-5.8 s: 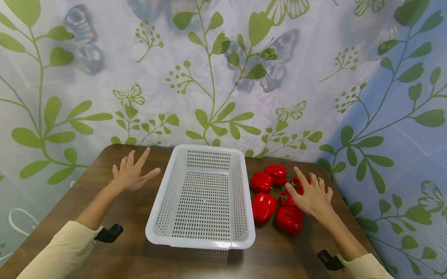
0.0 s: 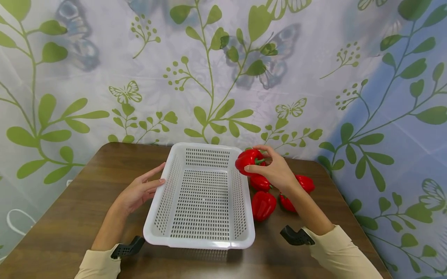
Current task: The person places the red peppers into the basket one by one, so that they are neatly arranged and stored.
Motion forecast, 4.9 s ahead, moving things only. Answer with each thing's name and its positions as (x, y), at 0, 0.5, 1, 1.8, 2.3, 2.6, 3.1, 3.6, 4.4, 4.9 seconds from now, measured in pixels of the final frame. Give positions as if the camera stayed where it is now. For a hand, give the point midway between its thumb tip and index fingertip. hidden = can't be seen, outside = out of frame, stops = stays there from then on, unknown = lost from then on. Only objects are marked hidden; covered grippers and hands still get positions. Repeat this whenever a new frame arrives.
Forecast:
red bell pepper: (249, 163) (233, 152) (214, 149) (195, 155) (192, 160) (192, 161) (192, 164) stops
right hand: (253, 157) (235, 148) (214, 145) (193, 151) (192, 156) (192, 158) (192, 161) (191, 163) (191, 161) (195, 153)

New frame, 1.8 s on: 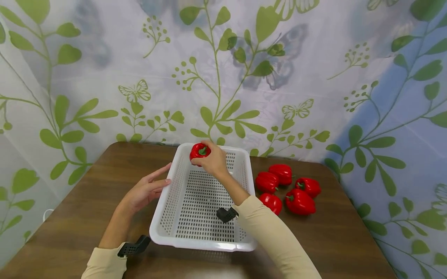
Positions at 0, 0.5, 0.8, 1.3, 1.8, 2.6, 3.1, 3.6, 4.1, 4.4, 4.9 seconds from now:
red bell pepper: (200, 154) (198, 159) (198, 160) (197, 163) stops
right hand: (199, 150) (198, 155) (198, 157) (197, 160) (197, 162) (196, 159) (201, 152) (219, 150) (241, 154) (256, 159) (269, 175)

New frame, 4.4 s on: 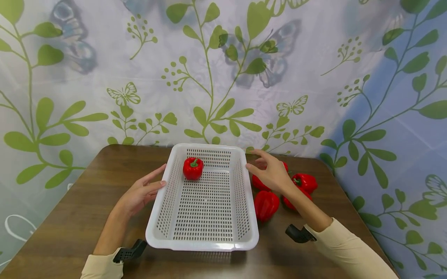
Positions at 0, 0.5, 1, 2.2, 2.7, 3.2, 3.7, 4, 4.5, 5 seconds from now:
red bell pepper: (266, 205) (266, 205) (266, 205) (264, 206) (265, 205) (266, 200) (269, 191) (269, 187) (264, 175) (245, 158)
right hand: (252, 159) (266, 175) (269, 189) (267, 194) (266, 195) (270, 188) (274, 182) (274, 180) (269, 168) (250, 152)

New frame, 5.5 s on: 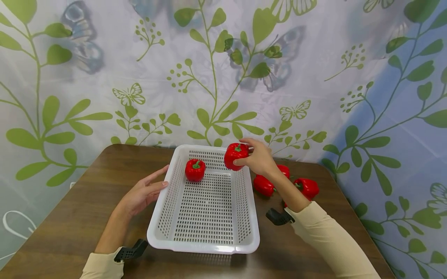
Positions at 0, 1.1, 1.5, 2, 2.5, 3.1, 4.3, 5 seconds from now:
red bell pepper: (237, 157) (225, 166) (224, 168) stops
right hand: (240, 150) (229, 163) (226, 165) (225, 166) (225, 167) (225, 167) (234, 160) (269, 166)

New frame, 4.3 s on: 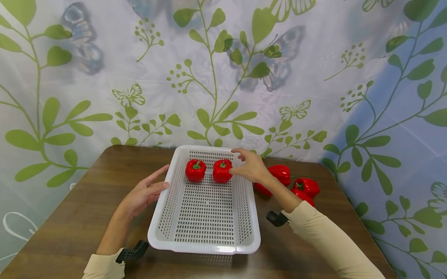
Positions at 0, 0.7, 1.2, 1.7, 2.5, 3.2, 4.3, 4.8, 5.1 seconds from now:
red bell pepper: (302, 199) (302, 199) (302, 199) (302, 199) (296, 202) (296, 200) (287, 181) (278, 173) (271, 169)
right hand: (234, 160) (269, 166) (286, 180) (293, 192) (294, 199) (295, 198) (288, 178) (280, 169) (273, 164)

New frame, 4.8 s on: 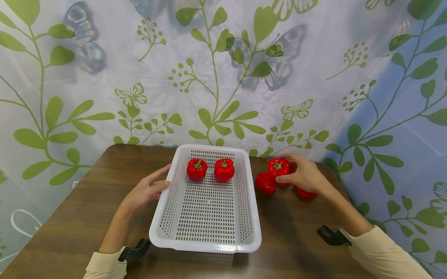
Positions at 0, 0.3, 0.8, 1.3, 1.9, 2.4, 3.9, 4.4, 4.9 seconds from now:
red bell pepper: (279, 170) (272, 166) (252, 159) (228, 157) (206, 167) (195, 177) (194, 187) stops
right hand: (282, 168) (274, 163) (256, 156) (230, 154) (209, 164) (197, 173) (197, 184) (199, 181) (209, 173)

